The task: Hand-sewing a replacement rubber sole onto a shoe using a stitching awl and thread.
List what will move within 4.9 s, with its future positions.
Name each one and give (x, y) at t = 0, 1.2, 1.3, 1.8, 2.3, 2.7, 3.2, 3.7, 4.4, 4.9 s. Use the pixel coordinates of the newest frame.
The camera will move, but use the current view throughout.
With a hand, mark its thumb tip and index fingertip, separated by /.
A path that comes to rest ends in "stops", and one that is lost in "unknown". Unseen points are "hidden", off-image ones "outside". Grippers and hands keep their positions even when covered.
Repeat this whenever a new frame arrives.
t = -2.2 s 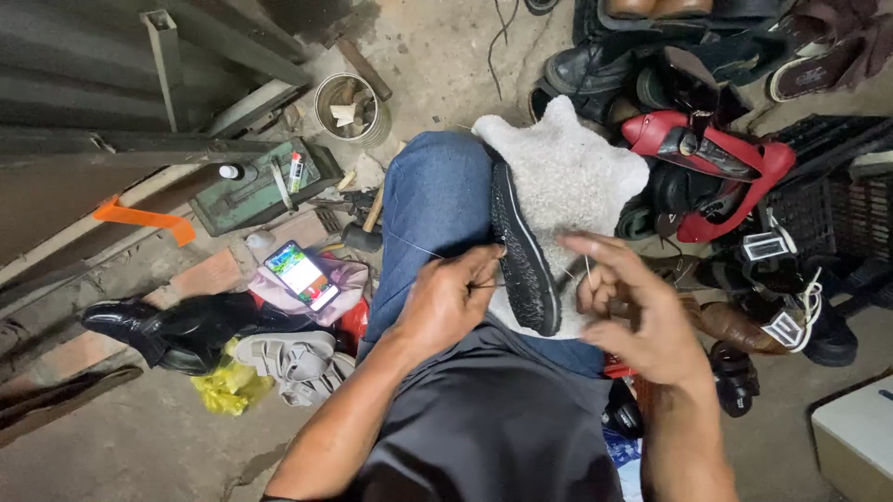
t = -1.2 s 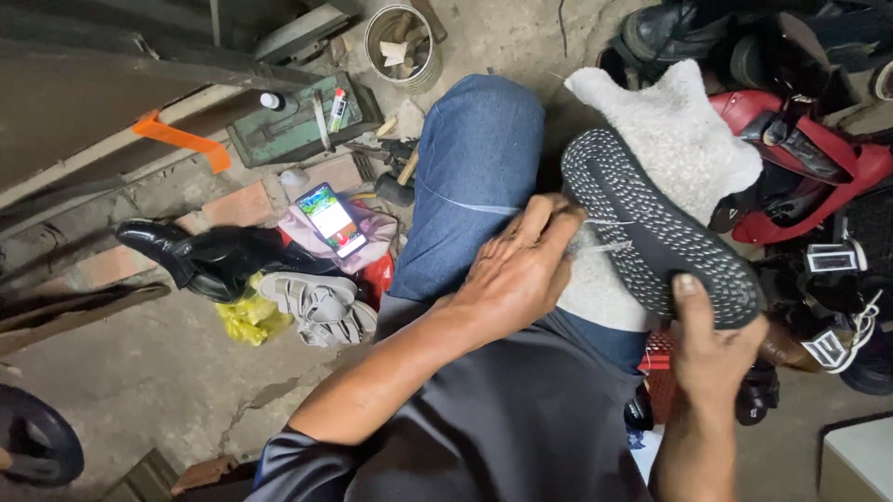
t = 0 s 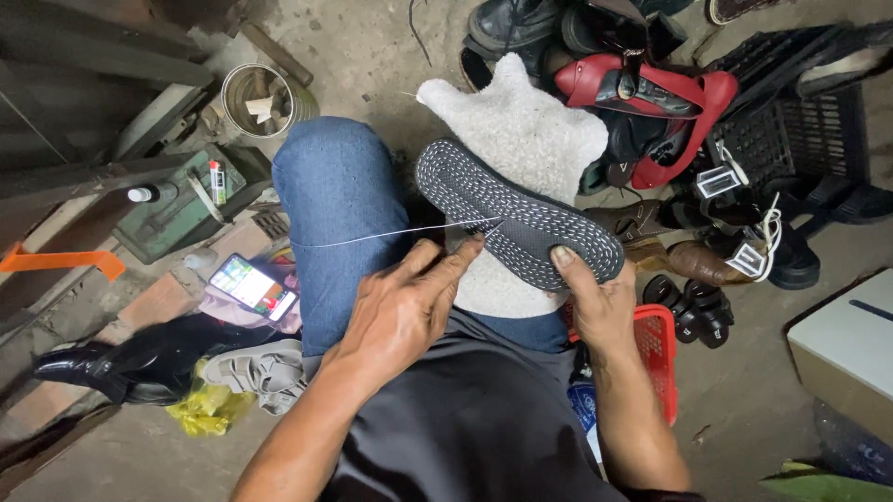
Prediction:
black rubber shoe sole: (519, 216) (422, 241) (419, 242) (421, 245) (421, 246) (419, 248) (419, 248) (466, 231) (472, 227) (476, 225)
stitching awl: (484, 234) hidden hidden (396, 245) (395, 246) (326, 267) (377, 259) (414, 261) (403, 239) (442, 251)
white thread: (407, 231) (441, 229) (437, 229) (439, 233) (440, 242) (368, 243) (378, 249) (431, 238) (429, 228) (328, 249)
left hand: (451, 273)/(478, 254) (405, 239)/(409, 246) (406, 243)/(404, 249) (408, 249)/(392, 255) (409, 256)/(391, 255) (368, 269)/(321, 286) (397, 265)/(388, 234) (433, 263)/(416, 233) (428, 227)/(407, 232) (421, 231)/(440, 220)
right hand: (560, 241)/(554, 266) (449, 253)/(451, 243) (449, 275)/(449, 275) (510, 245)/(480, 266) (454, 265)/(438, 218) (463, 267)/(440, 255) (395, 370)/(419, 270) (481, 272)/(481, 234) (494, 264)/(509, 276) (501, 256)/(520, 274)

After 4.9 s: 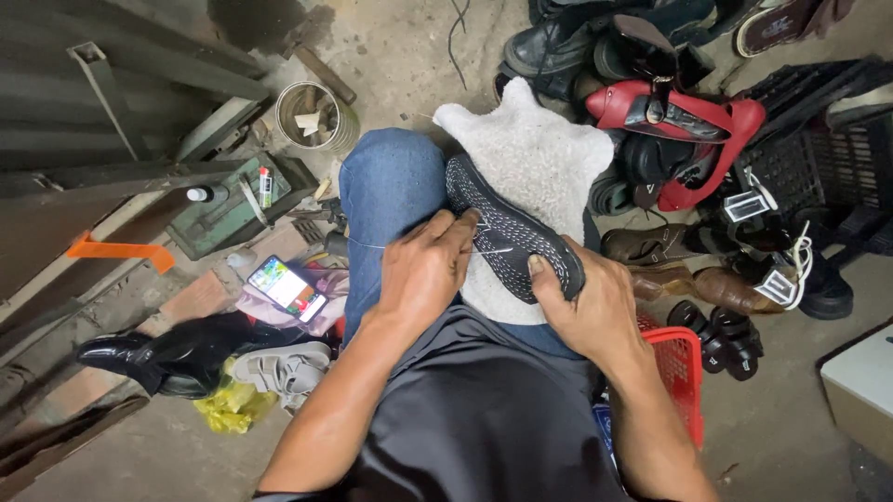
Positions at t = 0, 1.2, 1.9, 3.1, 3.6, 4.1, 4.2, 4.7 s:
black rubber shoe sole: (511, 230) (491, 249) (497, 244) (537, 230) (537, 230) (526, 238) (517, 241) (459, 243)
stitching awl: (479, 252) (457, 295) (461, 294) (508, 240) (513, 242) (500, 243) hidden hidden
white thread: (374, 245) (382, 250) (386, 245) (449, 229) (449, 229) (449, 229) (462, 228) (526, 222)
left hand: (459, 233)/(478, 223) (458, 284)/(470, 256) (469, 275)/(482, 256) (490, 279)/(505, 250) (489, 276)/(517, 253) (464, 271)/(501, 258) (472, 267)/(506, 256) (429, 248)/(442, 255)
right hand: (536, 258)/(552, 277) (545, 332)/(551, 284) (643, 240)/(630, 281) (561, 255)/(562, 264) (561, 256)/(564, 265) (535, 276)/(544, 272) (521, 276)/(533, 269) (537, 229)/(541, 203)

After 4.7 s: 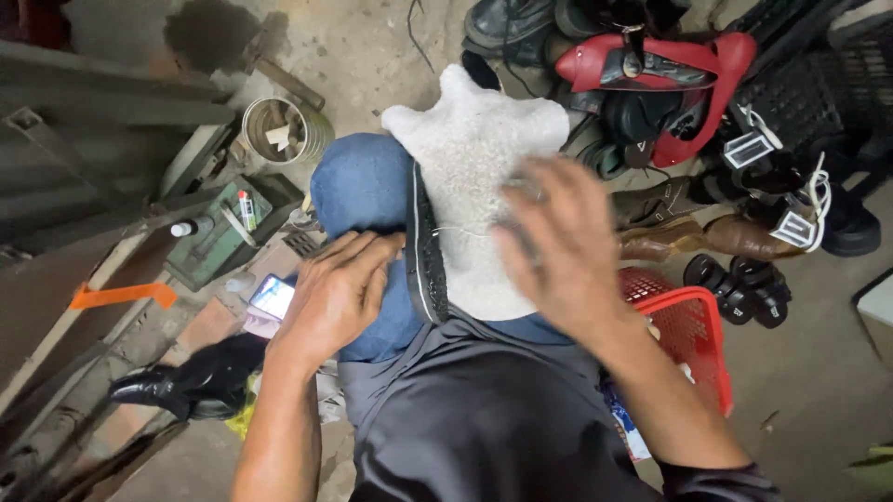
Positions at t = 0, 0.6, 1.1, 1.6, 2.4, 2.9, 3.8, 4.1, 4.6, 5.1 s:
black rubber shoe sole: (426, 245) (430, 246) (419, 249) (419, 249) (465, 237) (470, 236) (465, 239) (438, 245) (446, 238) (472, 237)
stitching awl: hidden hidden (318, 279) (356, 288) (422, 271) hidden hidden hidden (415, 283) (447, 293)
white thread: (458, 230) (449, 240) (372, 255) (365, 265) (370, 260) (378, 249) (378, 254) (391, 253) (342, 279) (359, 272)
left hand: (393, 257)/(410, 261) (420, 260)/(415, 258) (359, 298)/(317, 302) (379, 268)/(377, 276) (418, 264)/(406, 289) (381, 310)/(392, 308) (208, 326)/(195, 327) (219, 337)/(201, 331) (423, 278)/(430, 255) (453, 272)/(464, 252)
right hand: (497, 223)/(495, 196) (457, 248)/(431, 228) (470, 254)/(455, 251) (472, 314)/(471, 291) (491, 300)/(495, 265) (505, 297)/(520, 288) (497, 304)/(540, 294) (592, 203)/(608, 199) (494, 267)/(507, 303) (503, 289)/(503, 283)

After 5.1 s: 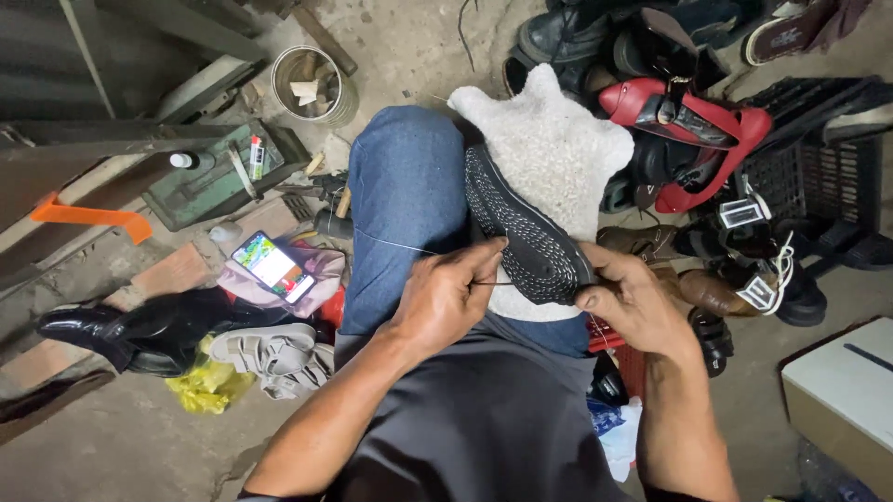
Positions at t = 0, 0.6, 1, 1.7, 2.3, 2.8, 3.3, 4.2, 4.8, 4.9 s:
black rubber shoe sole: (523, 233) (548, 221) (546, 224) (542, 227) (492, 237) (484, 236) (489, 238) (477, 234) (503, 234) (510, 236)
stitching awl: (483, 283) (509, 252) (537, 239) (526, 240) hidden hidden (476, 241) (392, 260) (469, 296) (472, 287)
white thread: (398, 244) (439, 232) (439, 232) (439, 232) (542, 257) (521, 252) (502, 247) (446, 240) (420, 242) (424, 243)
left hand: (494, 264)/(508, 247) (492, 263)/(505, 238) (511, 273)/(531, 254) (493, 271)/(525, 253) (448, 249)/(484, 244) (458, 247)/(477, 243) (471, 244)/(473, 246) (423, 259)/(407, 277) (489, 283)/(475, 306) (485, 272)/(462, 300)
right hand: (565, 287)/(549, 283) (568, 248)/(569, 262) (580, 251)/(580, 270) (570, 276)/(575, 274) (551, 264)/(559, 250) (534, 285)/(527, 288) (523, 257)/(504, 227) (583, 296)/(575, 298) (526, 292)/(521, 272) (541, 289)/(531, 265)

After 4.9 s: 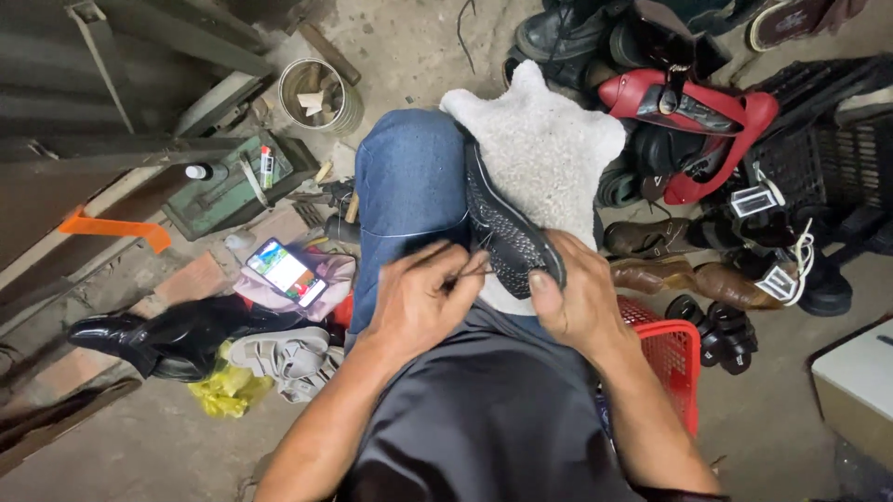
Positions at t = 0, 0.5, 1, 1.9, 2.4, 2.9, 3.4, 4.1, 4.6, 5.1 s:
black rubber shoe sole: (508, 227) (518, 220) (522, 219) (518, 220) (521, 217) (534, 211) (535, 212) (517, 212) (483, 226) (485, 227)
stitching awl: (467, 276) (465, 254) (474, 263) (492, 278) (499, 276) (509, 230) (523, 224) (489, 232) (465, 237) (467, 239)
white thread: (419, 234) (405, 234) (384, 234) (414, 229) (414, 229) (406, 230) (406, 230) (465, 231) (505, 232) (500, 235)
left hand: (479, 260)/(458, 289) (487, 252)/(485, 246) (160, 266)/(136, 307) (500, 251)/(506, 242) (501, 251)/(512, 244) (492, 255)/(505, 235) (496, 259)/(517, 245) (477, 241)/(511, 232) (467, 242)/(469, 238) (483, 252)/(466, 247)
right hand: (537, 276)/(529, 255) (560, 262)/(550, 257) (567, 258)/(557, 257) (691, 229)/(668, 232) (559, 281)/(555, 262) (566, 248)/(570, 252) (569, 246)/(571, 254) (523, 270)/(542, 265) (521, 245)/(520, 242) (513, 237)/(498, 219)

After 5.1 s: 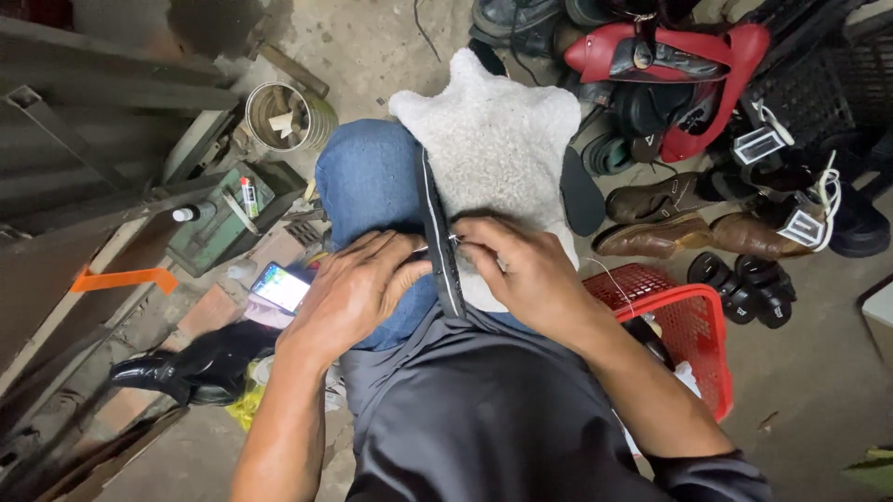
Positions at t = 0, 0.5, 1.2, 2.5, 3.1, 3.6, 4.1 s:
black rubber shoe sole: (438, 234) (428, 236) (428, 236) (493, 211) (486, 212) (460, 235) (502, 222)
stitching awl: (420, 251) (359, 274) (379, 273) (457, 259) (473, 267) (394, 296) (423, 283)
white thread: (455, 240) (397, 252) (400, 248) (364, 236) (368, 236) (427, 270) (375, 253)
left hand: (435, 262)/(423, 257) (401, 295)/(353, 296) (396, 274)/(386, 251) (447, 235)/(459, 225) (452, 240)/(461, 229) (394, 324)/(407, 296) (457, 278)/(459, 274)
right hand: (469, 240)/(449, 225) (470, 266)/(466, 273) (487, 301)/(485, 290) (551, 258)/(546, 239) (530, 258)/(525, 244) (491, 317)/(503, 267) (569, 268)/(573, 289)

